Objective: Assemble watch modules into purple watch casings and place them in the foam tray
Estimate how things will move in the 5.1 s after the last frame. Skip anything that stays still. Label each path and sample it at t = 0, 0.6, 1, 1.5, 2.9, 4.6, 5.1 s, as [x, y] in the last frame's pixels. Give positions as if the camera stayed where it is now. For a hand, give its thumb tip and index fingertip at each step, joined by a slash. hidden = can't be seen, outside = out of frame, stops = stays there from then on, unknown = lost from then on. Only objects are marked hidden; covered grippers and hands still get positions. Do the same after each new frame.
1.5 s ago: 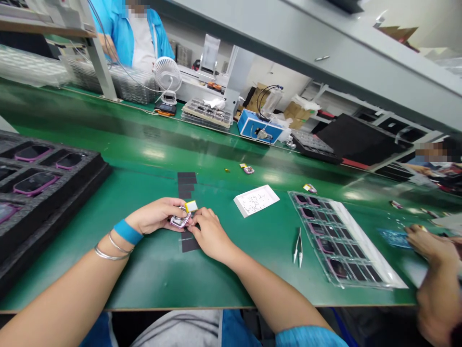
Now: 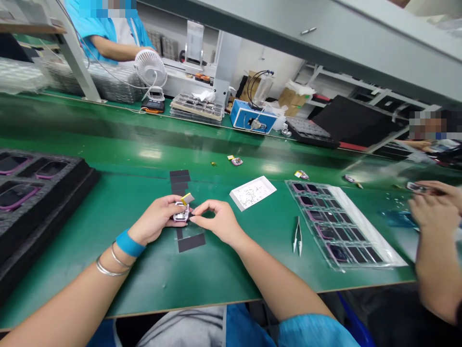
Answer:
purple watch casing with module and yellow-taped battery: [236, 161] [236, 161] [236, 161] [236, 161] [236, 161] [236, 161] [202, 150]
right hand: [191, 218]/[196, 217] [191, 215]/[192, 215] [189, 216]/[192, 214] [190, 215]/[188, 218] [192, 212]/[189, 204] [216, 157]/[215, 152] [205, 160]/[207, 150]

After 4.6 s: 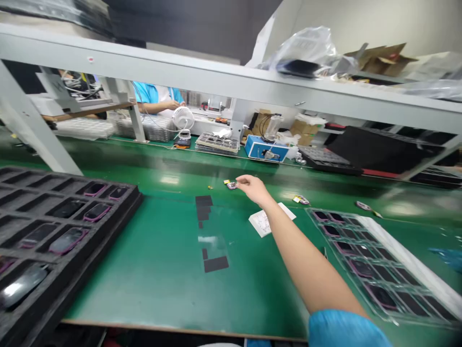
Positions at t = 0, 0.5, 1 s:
purple watch casing with module and yellow-taped battery: [232, 185] [227, 184] [224, 218]
right hand: [236, 185]/[235, 181] [226, 187]/[227, 178] [225, 225]/[225, 209]

